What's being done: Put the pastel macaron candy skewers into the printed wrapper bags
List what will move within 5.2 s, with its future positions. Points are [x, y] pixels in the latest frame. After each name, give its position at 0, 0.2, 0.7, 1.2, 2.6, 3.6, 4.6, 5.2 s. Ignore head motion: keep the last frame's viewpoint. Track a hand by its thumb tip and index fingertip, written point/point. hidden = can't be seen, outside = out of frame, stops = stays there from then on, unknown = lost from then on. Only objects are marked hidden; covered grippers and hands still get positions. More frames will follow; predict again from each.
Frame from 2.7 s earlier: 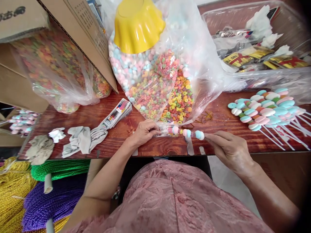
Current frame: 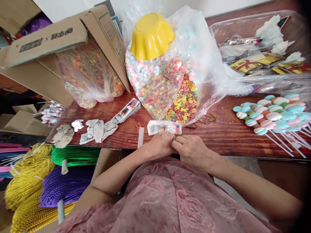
pastel macaron candy skewer: hidden hidden hidden [163, 127] [149, 142] [168, 135] [164, 141] [164, 139]
printed clear wrapper bag: hidden hidden hidden [163, 129] [148, 143] [168, 135] [163, 142] [163, 140]
left hand: [173, 147]/[172, 147] [178, 148]/[178, 139] [175, 126]/[169, 131] [161, 116]/[163, 112] [163, 133]/[160, 138] [177, 131]/[174, 132] [171, 132]/[168, 134] [173, 129]/[171, 132]
right hand: [178, 145]/[174, 148] [177, 139]/[173, 142] [172, 131]/[157, 126] [166, 122]/[164, 124] [167, 129]/[163, 123] [206, 124]/[203, 127] [227, 133]/[223, 133] [225, 118]/[222, 120]

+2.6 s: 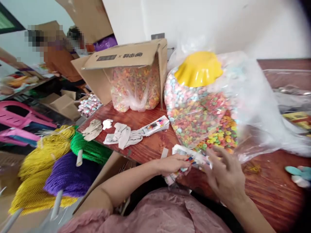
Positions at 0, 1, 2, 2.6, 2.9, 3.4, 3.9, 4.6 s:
pastel macaron candy skewer: [178, 173] [204, 175] [196, 180] [197, 177] [207, 175] [204, 175] [203, 173] [196, 196]
printed clear wrapper bag: [177, 173] [204, 175] [196, 181] [196, 178] [207, 176] [204, 175] [203, 173] [194, 196]
gold twist tie: hidden hidden hidden [299, 183] [213, 166] [206, 166] [205, 162] [211, 166]
left hand: [200, 170]/[192, 174] [219, 176]/[211, 174] [209, 172]/[201, 172] [212, 170]/[206, 171] [218, 171]/[217, 172] [211, 171]/[210, 177] [211, 168]/[207, 175] [217, 210]/[212, 209]
right hand: [204, 167]/[201, 159] [254, 180]/[247, 180] [289, 207]/[279, 202] [295, 187]/[289, 189] [223, 177]/[210, 168] [212, 172]/[201, 164] [212, 175]/[214, 170] [231, 220]/[212, 214]

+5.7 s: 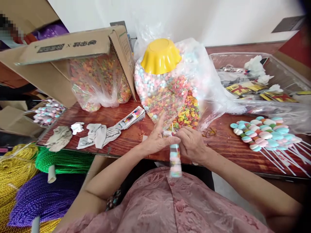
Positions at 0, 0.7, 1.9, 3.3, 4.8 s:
pastel macaron candy skewer: [174, 157] [115, 184] hidden hidden hidden
printed clear wrapper bag: [174, 160] [114, 184] hidden hidden hidden
gold twist tie: [160, 155] [125, 186] hidden hidden hidden
left hand: [179, 139]/[174, 120] [116, 186]/[119, 183] [168, 136]/[168, 139] [168, 137]/[166, 141] [168, 138]/[169, 140]
right hand: [176, 140]/[176, 144] [167, 163]/[168, 166] [273, 141]/[273, 146] [279, 124]/[289, 135] [249, 114]/[260, 118]

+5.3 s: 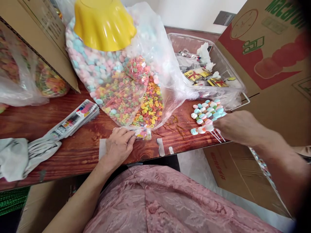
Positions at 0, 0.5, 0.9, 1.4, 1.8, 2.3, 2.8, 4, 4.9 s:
pastel macaron candy skewer: [203, 129] [184, 132] [161, 146] [152, 123] [139, 122] [138, 120] [141, 120] [168, 138] [167, 143]
right hand: [224, 125]/[224, 130] [201, 138]/[198, 134] [176, 151]/[172, 150] [152, 143]/[153, 142] [145, 139]/[145, 132] [146, 134]/[146, 129] [149, 134]/[149, 129] [185, 147]/[182, 144] [186, 155]/[179, 152]

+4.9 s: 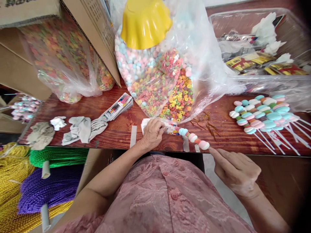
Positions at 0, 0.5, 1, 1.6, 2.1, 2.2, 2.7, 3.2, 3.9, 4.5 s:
pastel macaron candy skewer: [194, 138] [201, 142] [197, 144] [196, 139] [195, 137] [194, 136] [194, 140] [199, 138] [196, 145] [192, 145]
printed clear wrapper bag: [168, 127] [170, 128] [170, 129] [170, 130] [172, 130] [172, 130] [173, 132] [176, 137] [179, 140] [178, 140]
left hand: [164, 128]/[163, 131] [164, 128]/[164, 133] [165, 129]/[165, 133] [165, 130]/[165, 134] [167, 132]/[168, 135] [167, 132]/[169, 135] [170, 137]/[171, 136] [178, 142]/[175, 135] [176, 142]/[179, 138] [177, 141]/[179, 140]
right hand: [217, 156]/[208, 150] [220, 158]/[216, 154] [217, 158]/[211, 155] [216, 152]/[211, 148] [217, 148]/[211, 145] [215, 148]/[209, 145] [212, 147]/[207, 147] [218, 150]/[214, 146] [217, 156]/[211, 152] [215, 155]/[206, 153]

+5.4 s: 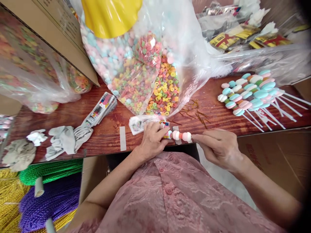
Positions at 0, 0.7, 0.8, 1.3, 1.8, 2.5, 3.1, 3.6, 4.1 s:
pastel macaron candy skewer: [178, 135] [165, 133] [165, 133] [170, 132] [165, 133] [160, 135] [157, 132] [155, 134] [152, 136]
printed clear wrapper bag: [167, 134] [162, 131] [162, 132] [159, 132] [156, 131] [155, 136] stops
left hand: [170, 138]/[169, 129] [161, 131]/[163, 130] [164, 131]/[166, 128] [155, 138]/[154, 127] [153, 130]/[151, 130] [163, 142]/[158, 140] [164, 145]/[160, 137] [168, 151]/[173, 141] [167, 144]/[162, 142]
right hand: [200, 140]/[191, 140] [188, 135]/[180, 137] [188, 134]/[181, 137] [192, 135]/[184, 136] [182, 137]/[180, 141] [179, 137]/[170, 137] [173, 128]/[168, 129] [162, 140]/[165, 141] [170, 129]/[171, 134]

